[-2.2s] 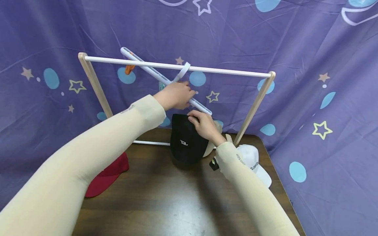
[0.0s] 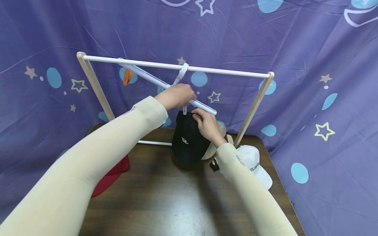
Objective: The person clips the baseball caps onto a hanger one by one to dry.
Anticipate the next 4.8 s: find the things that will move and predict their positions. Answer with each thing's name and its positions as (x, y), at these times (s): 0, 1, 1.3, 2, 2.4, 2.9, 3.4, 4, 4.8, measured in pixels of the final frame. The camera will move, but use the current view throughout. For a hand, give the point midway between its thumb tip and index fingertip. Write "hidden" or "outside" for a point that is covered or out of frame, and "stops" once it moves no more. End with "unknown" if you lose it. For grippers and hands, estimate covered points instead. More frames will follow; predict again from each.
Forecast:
black baseball cap: (189, 138) (188, 136) (188, 135) (188, 136) (188, 135) (188, 136) (187, 134) (186, 131) (187, 130)
left hand: (185, 103) (186, 103) (185, 103) (187, 103) (188, 103) (188, 102) (190, 101) (184, 101) (140, 121)
right hand: (187, 114) (189, 112) (189, 112) (189, 112) (189, 111) (190, 112) (190, 112) (198, 117) (200, 129)

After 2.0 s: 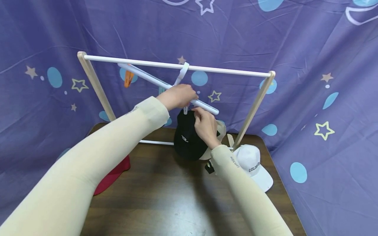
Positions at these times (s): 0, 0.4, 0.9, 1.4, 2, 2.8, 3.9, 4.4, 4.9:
left hand: (187, 103) (188, 102) (188, 101) (190, 100) (185, 101) (141, 120) (108, 133) (106, 137) (108, 138)
right hand: (189, 111) (190, 111) (190, 111) (190, 112) (198, 116) (200, 129) (188, 145) (176, 153) (164, 158)

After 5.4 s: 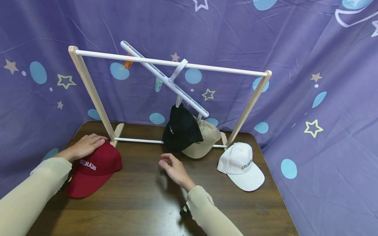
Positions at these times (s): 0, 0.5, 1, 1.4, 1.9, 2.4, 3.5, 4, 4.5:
red baseball cap: (94, 168) (94, 168) (94, 168) (94, 168) (94, 168) (94, 168) (133, 164) (134, 161) (138, 152)
left hand: (101, 140) (99, 144) (103, 145) (106, 145) (113, 146) (123, 145) (128, 141) (127, 137) (129, 126)
right hand: (156, 159) (154, 160) (152, 160) (150, 159) (146, 157) (140, 152) (142, 146) (144, 142) (146, 132)

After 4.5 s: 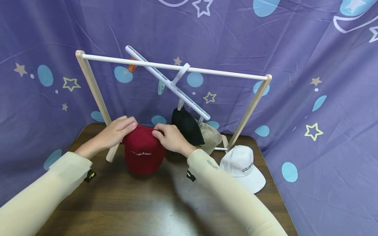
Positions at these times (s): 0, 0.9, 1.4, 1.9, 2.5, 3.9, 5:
red baseball cap: (144, 150) (148, 131) (144, 129) (144, 129) (146, 129) (156, 126) (158, 129)
pale blue clip hanger: (171, 85) (171, 85) (170, 84) (170, 84) (171, 89) (171, 91) (171, 93)
left hand: (132, 127) (140, 107) (141, 103) (142, 104) (145, 105) (149, 101) (143, 112)
right hand: (149, 134) (156, 117) (152, 86) (151, 77) (154, 87) (151, 89) (202, 110)

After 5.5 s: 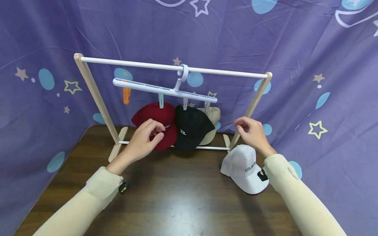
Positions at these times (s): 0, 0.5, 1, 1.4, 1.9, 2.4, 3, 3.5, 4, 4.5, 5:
white baseball cap: (243, 168) (243, 168) (243, 168) (243, 169) (242, 176) (242, 178) (236, 179) (227, 180) (217, 178) (208, 177) (199, 175)
left hand: (159, 133) (176, 143) (191, 150) (197, 155) (200, 160) (202, 163) (205, 162) (206, 163) (204, 160) (199, 158) (192, 156)
right hand: (232, 125) (247, 138) (243, 142) (239, 145) (238, 153) (239, 154) (232, 153) (224, 155) (216, 154) (209, 154) (204, 153)

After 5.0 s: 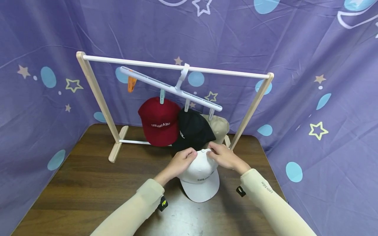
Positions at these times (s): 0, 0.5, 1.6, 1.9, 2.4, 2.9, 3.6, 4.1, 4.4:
white baseball cap: (199, 174) (191, 172) (157, 152) (147, 145) (138, 136) (141, 134) (141, 130) (145, 129) (145, 129)
left hand: (193, 155) (184, 150) (148, 130) (138, 122) (129, 110) (127, 73) (135, 71) (134, 83) (132, 87)
right hand: (204, 153) (195, 151) (158, 134) (148, 127) (137, 117) (134, 113) (135, 108) (138, 105) (139, 105)

